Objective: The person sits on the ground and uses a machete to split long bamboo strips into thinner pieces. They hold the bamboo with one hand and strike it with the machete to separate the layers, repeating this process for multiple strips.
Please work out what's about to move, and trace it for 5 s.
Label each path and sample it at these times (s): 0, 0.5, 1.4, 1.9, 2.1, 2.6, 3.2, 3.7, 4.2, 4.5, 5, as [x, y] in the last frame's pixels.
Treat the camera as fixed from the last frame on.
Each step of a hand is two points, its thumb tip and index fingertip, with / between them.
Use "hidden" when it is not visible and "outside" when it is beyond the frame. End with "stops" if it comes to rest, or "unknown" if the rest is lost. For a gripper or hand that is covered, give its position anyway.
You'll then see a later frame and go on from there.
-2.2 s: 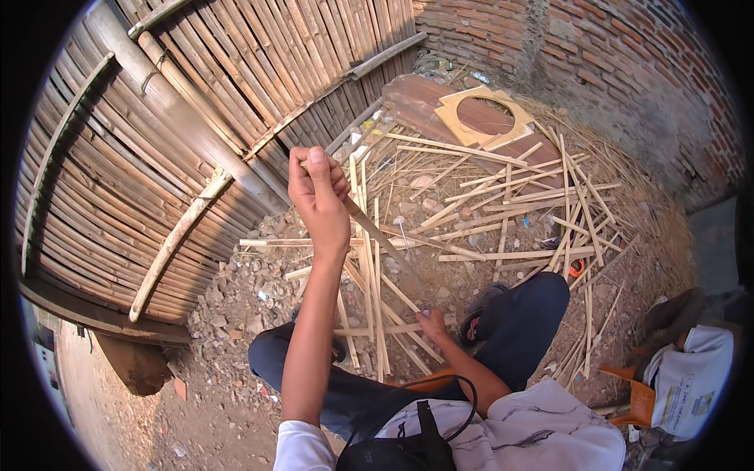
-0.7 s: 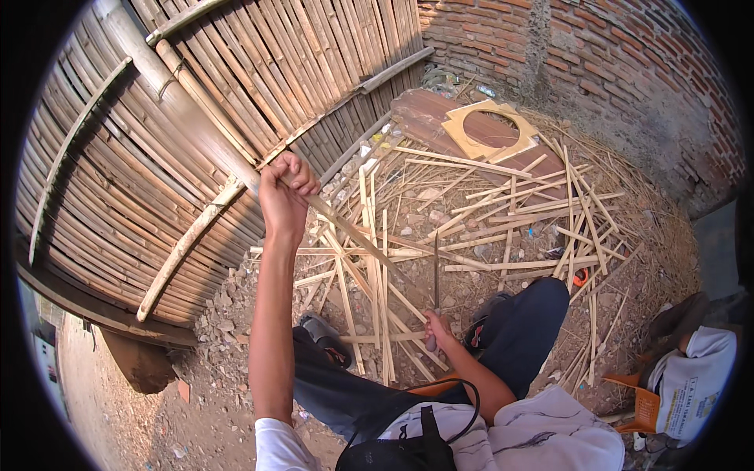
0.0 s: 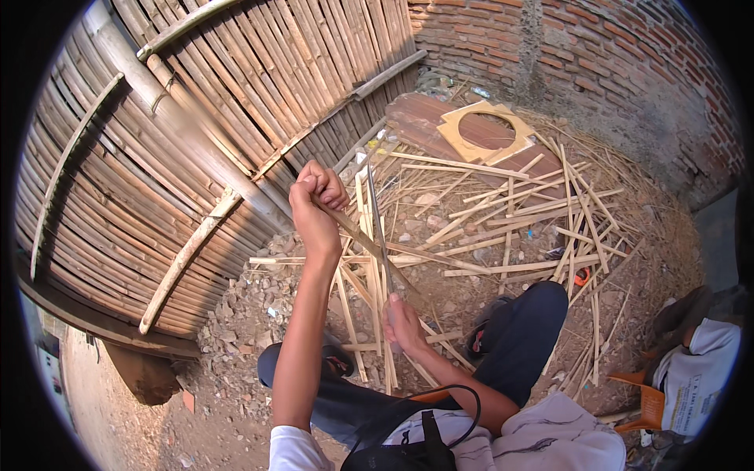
machete: [382, 253] [404, 296] [426, 307] [414, 287] [428, 318] [471, 267] [469, 270] [452, 255] [465, 247] [467, 238] [484, 202]
long wide bamboo strip: [363, 239] [350, 250] [360, 248] [362, 248] [357, 256] [352, 277] [362, 272] stops
left hand: [310, 176]/[316, 191] [281, 185]/[288, 202] [299, 193]/[302, 215] [299, 194]/[304, 217] [289, 205]/[296, 228] [279, 241]/[288, 264] [293, 235]/[301, 259] [305, 236]/[312, 260] [304, 240]/[313, 263] [306, 241]/[315, 265] [310, 239]/[318, 263]
right hand: [396, 295]/[388, 319] [401, 300]/[410, 317] [416, 336]/[422, 338] [408, 328]/[414, 332] [417, 333]/[421, 337] [464, 263]/[462, 269] [457, 282]/[457, 287] [443, 264]/[445, 271] [456, 253]/[456, 260] [460, 251]/[469, 253] [473, 225]/[484, 227]

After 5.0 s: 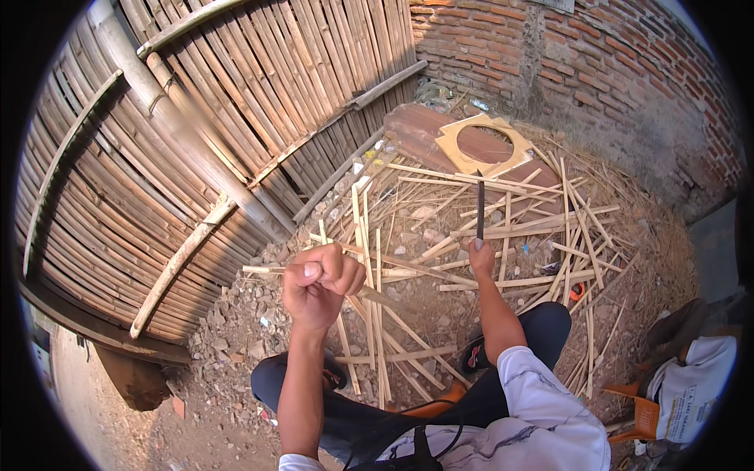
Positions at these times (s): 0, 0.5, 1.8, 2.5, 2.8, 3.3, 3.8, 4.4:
machete: [481, 218] [568, 178] [431, 283] [447, 266] [441, 296] [432, 292] [425, 301] [431, 296]
long wide bamboo strip: [370, 293] [358, 300] [360, 259] [369, 265] [355, 265] [352, 264] [355, 264] [366, 268]
thin bamboo sliver: hidden [557, 158] [597, 227] stops
left hand: [312, 261]/[319, 285] [303, 263]/[311, 286] [317, 193]/[322, 213] [326, 196]/[327, 220] [305, 203]/[306, 225] [304, 206]/[304, 228] [304, 202]/[304, 225] [327, 205]/[323, 230]
right hand: [469, 241]/[480, 243] [562, 184]/[566, 195] [429, 309]/[430, 322] [413, 324]/[419, 328] [426, 334]/[433, 339] [423, 337]/[431, 337] [418, 345]/[424, 345] [423, 343]/[428, 342]

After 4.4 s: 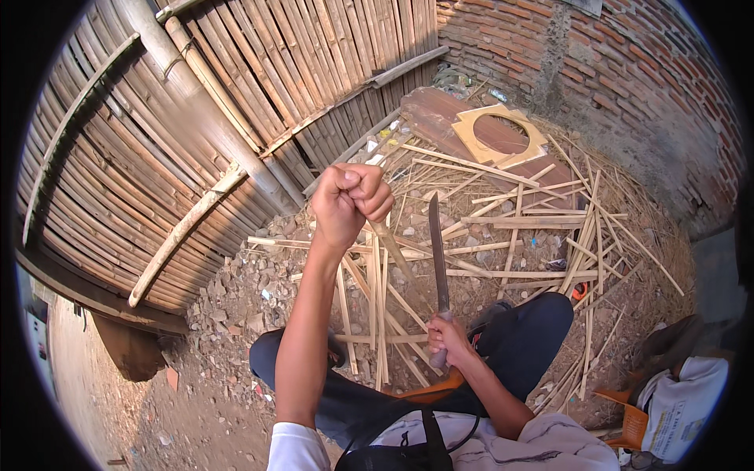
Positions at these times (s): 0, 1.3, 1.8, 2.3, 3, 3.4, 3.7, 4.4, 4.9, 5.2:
machete: [441, 278] [449, 251] [413, 255] [396, 236] [409, 268] [421, 304] [358, 287] [444, 257] [544, 192] [578, 190]
long wide bamboo strip: [386, 239] [386, 244] [387, 245] [379, 245] [384, 246] [369, 269] [321, 297] [298, 291] [373, 257] [402, 221]
left hand: [352, 171]/[344, 198] [347, 174]/[339, 198] [347, 176]/[340, 201] [334, 178]/[329, 203] [343, 182]/[337, 206] [308, 221]/[307, 245] [195, 289]/[212, 311] [114, 400]/[123, 408] [153, 343]/[160, 348] [186, 286]/[192, 277]
right hand: [429, 325]/[434, 325] [420, 313]/[427, 313] [407, 310]/[413, 310] [401, 302]/[403, 308] [410, 313]/[414, 317] [420, 329]/[421, 331] [391, 326]/[395, 320] [437, 269]/[423, 276] [529, 185]/[514, 177] [570, 179]/[559, 172]

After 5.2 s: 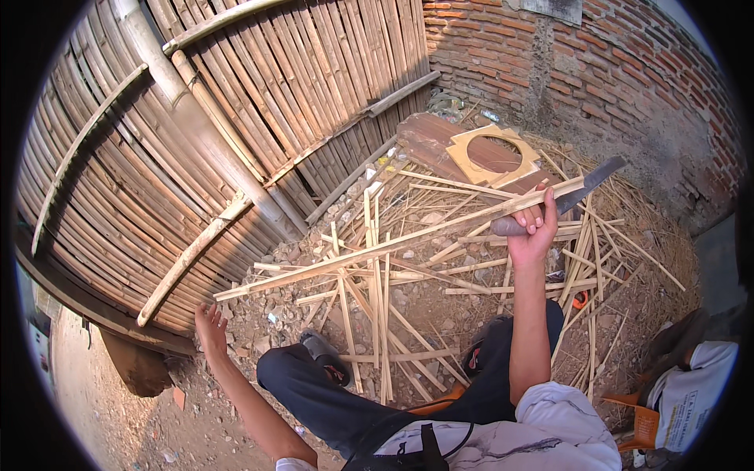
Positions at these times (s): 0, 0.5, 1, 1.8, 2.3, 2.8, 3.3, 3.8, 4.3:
machete: [562, 203] [552, 182] [572, 216] [445, 304] [432, 322] [425, 338] [426, 324] stops
long wide bamboo strip: [401, 241] [480, 247] [468, 235] [333, 334] [336, 339] [347, 324] [363, 335] [371, 341] [376, 335]
left hand: [202, 303]/[207, 295] [421, 299]/[414, 264] [404, 266]/[400, 259] [376, 322]/[367, 320] [369, 336]/[365, 333] [384, 317]/[384, 318] [398, 322]/[399, 323] [404, 329]/[403, 327] [406, 325]/[405, 322]
right hand: [554, 193]/[542, 188] [503, 229]/[488, 226] [531, 215]/[519, 204] [432, 313]/[433, 324] [423, 341]/[425, 346] [417, 347]/[420, 354] [422, 345]/[425, 350] stops

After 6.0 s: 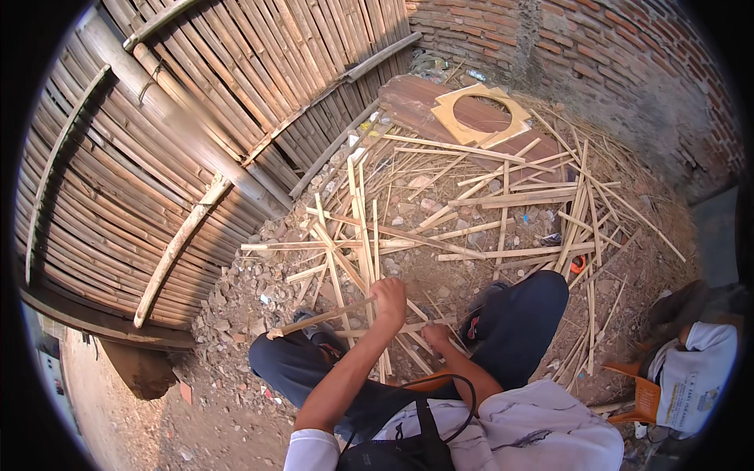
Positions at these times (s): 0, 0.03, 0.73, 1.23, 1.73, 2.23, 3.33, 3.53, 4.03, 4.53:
machete: [428, 313] [427, 314] [460, 255] [426, 261] [421, 265] [426, 264] [421, 250] [439, 268] [438, 256] [423, 281]
long wide bamboo strip: [358, 305] [358, 306] [353, 296] [361, 294] [359, 295] [368, 305] [372, 237] stops
left hand: [395, 292]/[393, 290] [393, 292]/[392, 289] [389, 288]/[386, 288] [394, 285]/[391, 283] [393, 285]/[391, 283] [397, 296]/[397, 293] [392, 225]/[398, 237] [377, 212]/[387, 240] [379, 204]/[383, 230] [372, 207]/[378, 233]
right hand: [426, 329]/[429, 335] [424, 329]/[427, 335] [425, 298]/[430, 304] [414, 310]/[417, 312] [415, 313]/[417, 318] [413, 301]/[414, 301] [408, 286]/[410, 281] [419, 288]/[419, 290] [416, 305]/[420, 309] [414, 319]/[418, 323]

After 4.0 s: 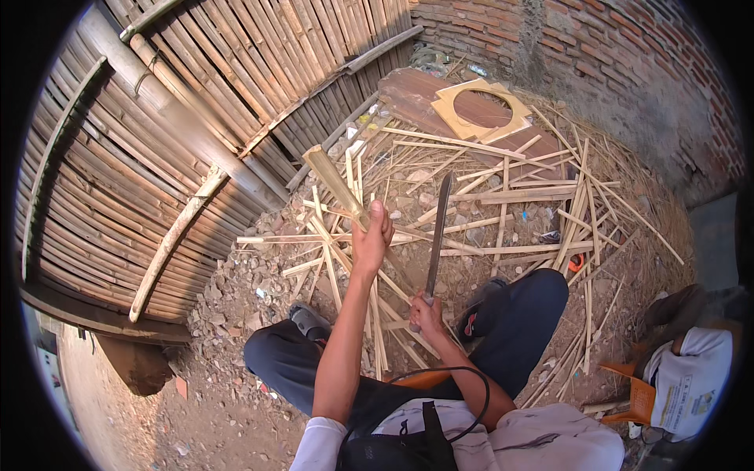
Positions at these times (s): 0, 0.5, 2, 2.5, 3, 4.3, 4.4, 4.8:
machete: [435, 252] [419, 277] [407, 284] [403, 270] [418, 261] [418, 304] [422, 298] [413, 302]
long wide bamboo strip: [368, 226] [364, 231] [342, 227] [325, 229] [344, 231] [356, 243] stops
left hand: [376, 199]/[380, 225] [370, 202]/[375, 228] [344, 201]/[351, 227] [321, 201]/[338, 226] [342, 200]/[354, 228] [366, 220]/[367, 251] stops
right hand: [412, 301]/[416, 305] [410, 315]/[413, 319] [405, 321]/[409, 324] [397, 314]/[402, 318] [404, 305]/[409, 308] [408, 324]/[414, 325] stops

